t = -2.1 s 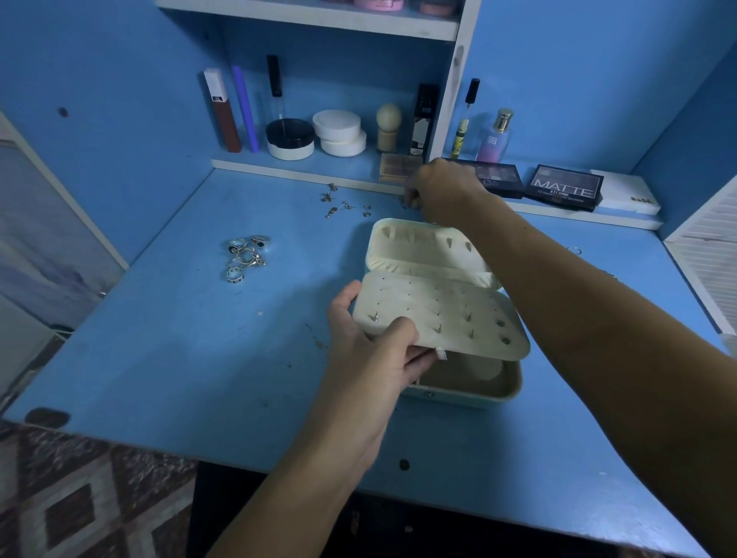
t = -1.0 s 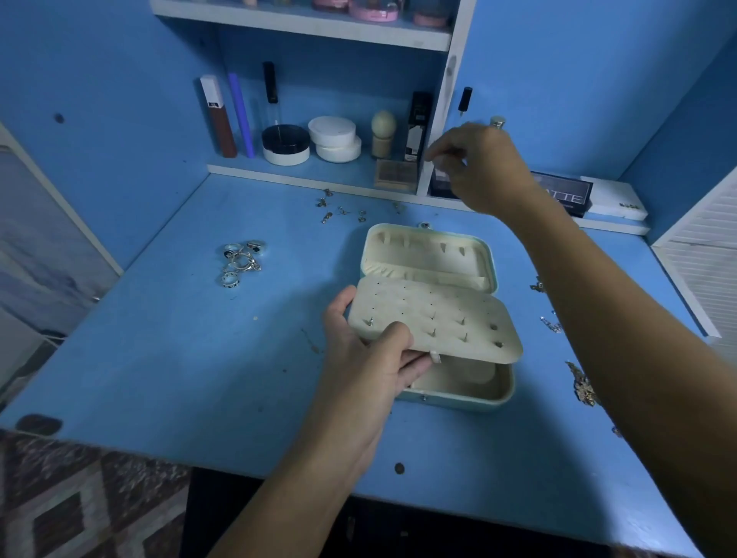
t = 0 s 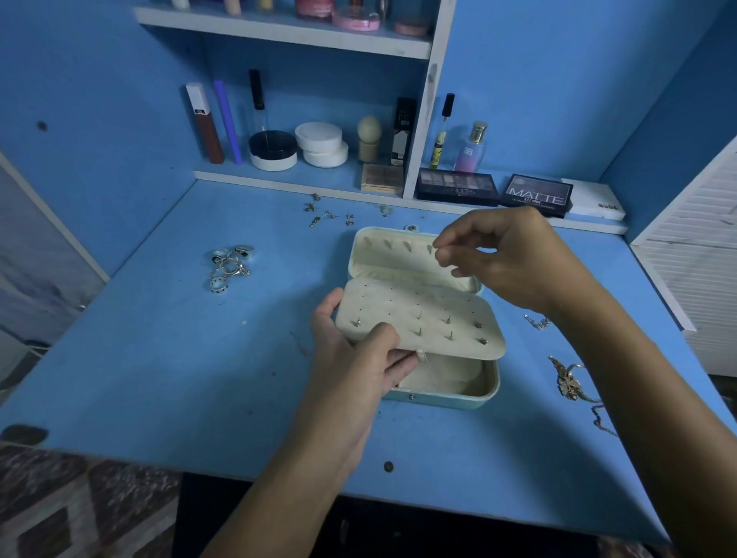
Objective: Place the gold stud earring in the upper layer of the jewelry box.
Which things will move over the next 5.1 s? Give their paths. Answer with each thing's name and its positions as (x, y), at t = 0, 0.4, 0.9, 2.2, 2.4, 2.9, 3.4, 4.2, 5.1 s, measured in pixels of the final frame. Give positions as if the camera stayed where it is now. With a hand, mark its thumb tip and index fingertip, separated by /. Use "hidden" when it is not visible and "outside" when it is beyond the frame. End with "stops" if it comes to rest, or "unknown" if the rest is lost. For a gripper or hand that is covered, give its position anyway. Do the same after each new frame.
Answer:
jewelry box's hinged cream earring panel: (420, 318) (421, 318) (420, 318) (419, 317) (419, 316) (418, 317) (422, 302) (427, 247) (417, 259)
tiny earring back: (435, 251) (431, 273) (428, 281) (417, 317) (418, 314) (417, 316) hidden hidden hidden
left hand: (391, 331)/(360, 279) (393, 330)/(361, 279) (391, 330)/(362, 277) (392, 333)/(359, 279) (391, 332)/(360, 278) (394, 331)/(359, 276) (396, 296)/(362, 265) (397, 245)/(378, 228) (365, 246)/(369, 235)
right hand: (439, 253)/(438, 251) (435, 275)/(432, 271) (435, 282)/(431, 283) (419, 314)/(414, 319) (419, 308)/(417, 314) (419, 310)/(415, 317) (432, 271)/(430, 284) (466, 208)/(461, 213) (432, 231)/(438, 228)

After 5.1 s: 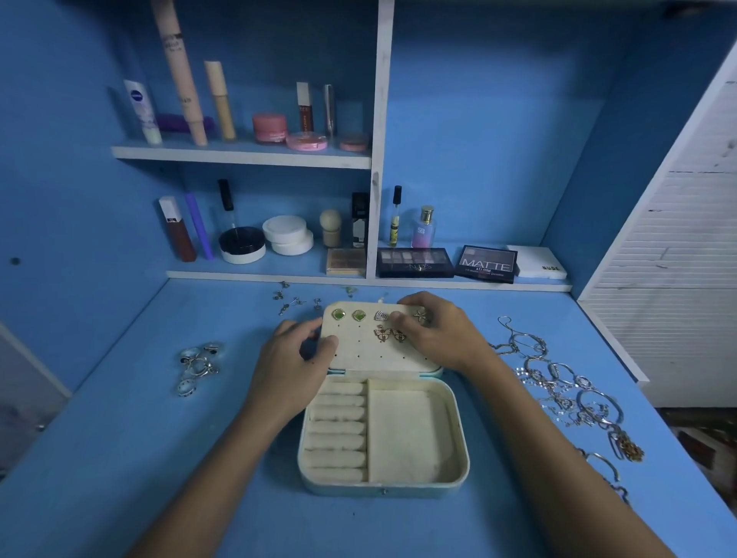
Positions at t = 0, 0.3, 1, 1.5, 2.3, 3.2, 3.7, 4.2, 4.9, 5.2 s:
small gold stud earring: hidden hidden hidden hidden hidden (315, 317) (347, 318) (358, 330) stops
left hand: (330, 333)/(333, 320) (326, 332)/(331, 321) (312, 308)/(314, 301) (315, 305)/(320, 301) (311, 304)/(315, 305) (308, 318)/(308, 308) (339, 325)/(344, 312) (355, 333)/(356, 327) stops

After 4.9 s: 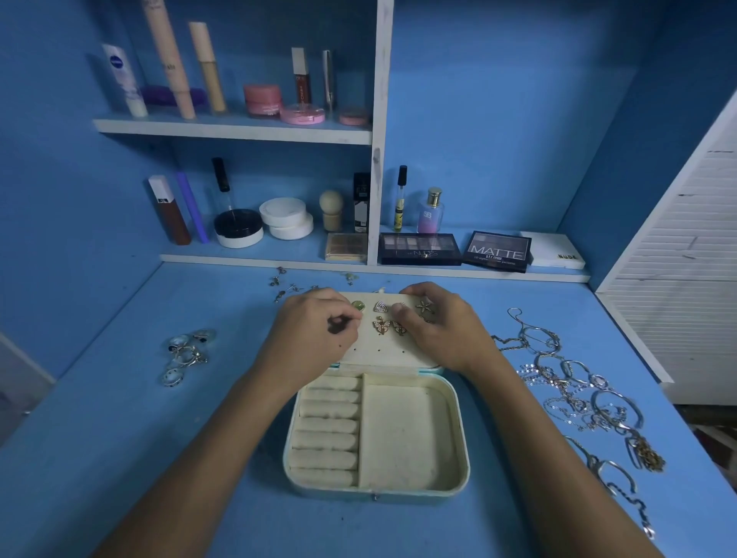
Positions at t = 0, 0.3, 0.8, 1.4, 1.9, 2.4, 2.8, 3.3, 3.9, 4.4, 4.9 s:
jewelry box's hinged cream earring panel: (378, 330) (379, 329) (380, 323) (380, 323) (376, 345) (370, 405) stops
left hand: (353, 322)/(361, 316) (349, 322)/(356, 314) (354, 328)/(356, 310) (365, 340)/(351, 307) (334, 358)/(299, 316) (330, 410)/(308, 366) (332, 425)/(322, 370) (332, 425)/(311, 370) stops
right hand: (393, 304)/(401, 295) (395, 301)/(402, 292) (399, 291)/(405, 282) (403, 298)/(407, 279) (421, 330)/(411, 327) (406, 403)/(403, 440) (401, 386)/(407, 420) (385, 275)/(378, 284) (365, 274)/(359, 278) (365, 271)/(361, 269) (363, 270)/(362, 269)

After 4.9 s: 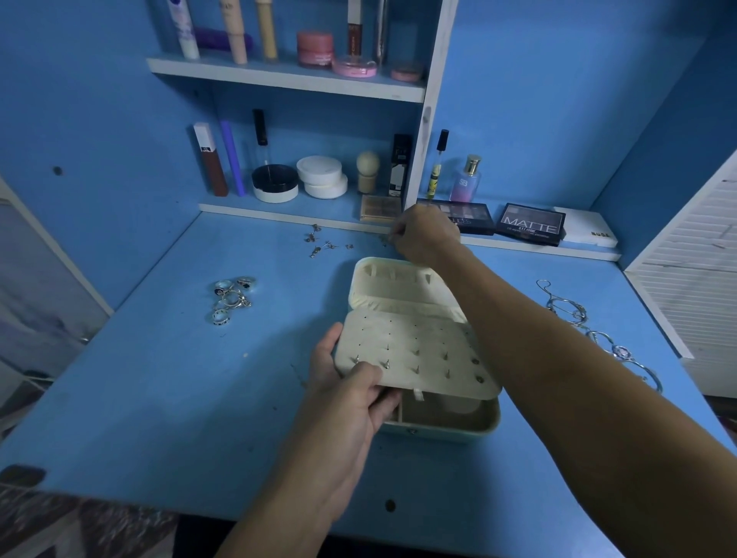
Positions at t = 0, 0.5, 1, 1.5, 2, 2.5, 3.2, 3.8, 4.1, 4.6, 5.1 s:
tiny earring back: hidden (392, 239) (385, 236) (386, 285) (389, 322) (387, 332) (386, 342) stops
left hand: (376, 368)/(361, 315) (376, 368)/(359, 315) (379, 367)/(363, 317) (380, 366)/(366, 317) (378, 363)/(369, 316) stops
right hand: (396, 233)/(394, 233) (401, 238)/(398, 243) (398, 237)/(388, 236) (396, 286)/(391, 286) (402, 320)/(386, 324) (393, 327)/(384, 331) (392, 332)/(384, 340) (389, 336)/(383, 346) stops

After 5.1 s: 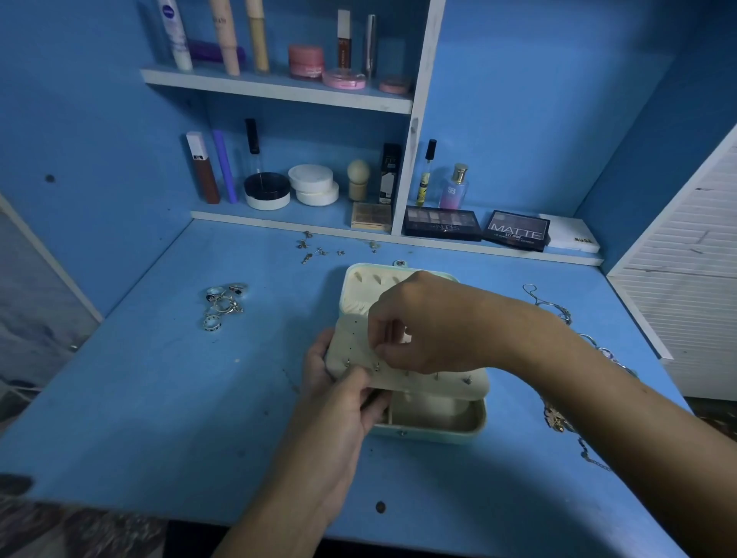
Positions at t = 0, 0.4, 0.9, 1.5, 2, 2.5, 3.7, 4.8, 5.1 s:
jewelry box's hinged cream earring panel: (407, 357) (406, 357) (409, 342) (410, 294) (409, 281) (406, 292) (400, 294) stops
small gold stud earring: hidden hidden hidden hidden hidden hidden (307, 233) (332, 225) (345, 245)
left hand: (370, 371)/(362, 317) (370, 369)/(364, 319) (376, 341)/(356, 309) (368, 306)/(348, 276) (356, 281)/(352, 262) (352, 291)/(356, 273) (303, 235)/(309, 233) (329, 227)/(332, 223) (340, 246)/(346, 243)
right hand: (378, 341)/(372, 352) (378, 341)/(375, 350) (398, 320)/(394, 325) (439, 269)/(440, 275) (429, 242)/(427, 246) (423, 259)/(420, 264) stops

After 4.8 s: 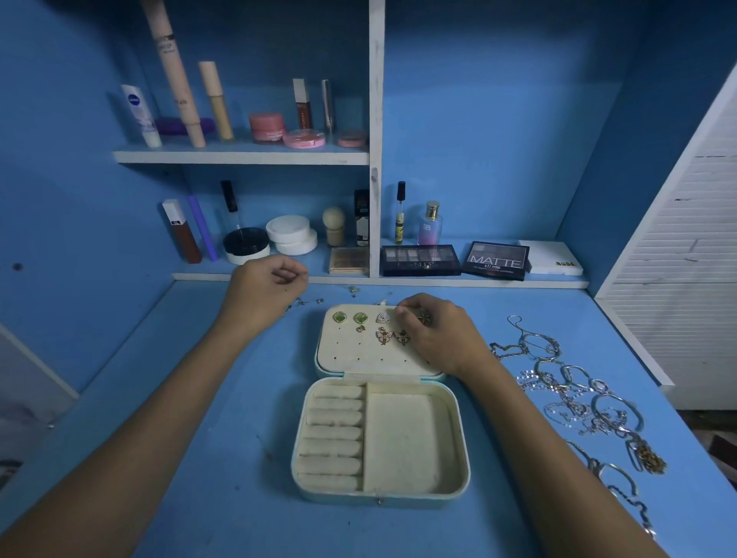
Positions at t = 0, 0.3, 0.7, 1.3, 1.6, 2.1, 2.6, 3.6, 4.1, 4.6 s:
small gold stud earring: (305, 276) (317, 297) (321, 308) (328, 316) (329, 318) (340, 326) (342, 325) (331, 320) (325, 324) hidden
left hand: (302, 279)/(305, 275) (312, 298)/(317, 294) (313, 311)/(322, 307) (321, 324)/(328, 309) (324, 325)/(328, 314) (335, 334)/(335, 322) (337, 330)/(338, 325) (346, 343)/(343, 335) (344, 345)/(325, 311) (328, 368)/(293, 327)
right hand: (399, 307)/(398, 310) (399, 307)/(399, 309) (399, 307)/(398, 312) (400, 305)/(400, 308) (400, 303)/(400, 306) (401, 303)/(401, 304) (400, 303)/(401, 302) (400, 294)/(403, 289) (405, 308)/(404, 293) (409, 338)/(400, 332)

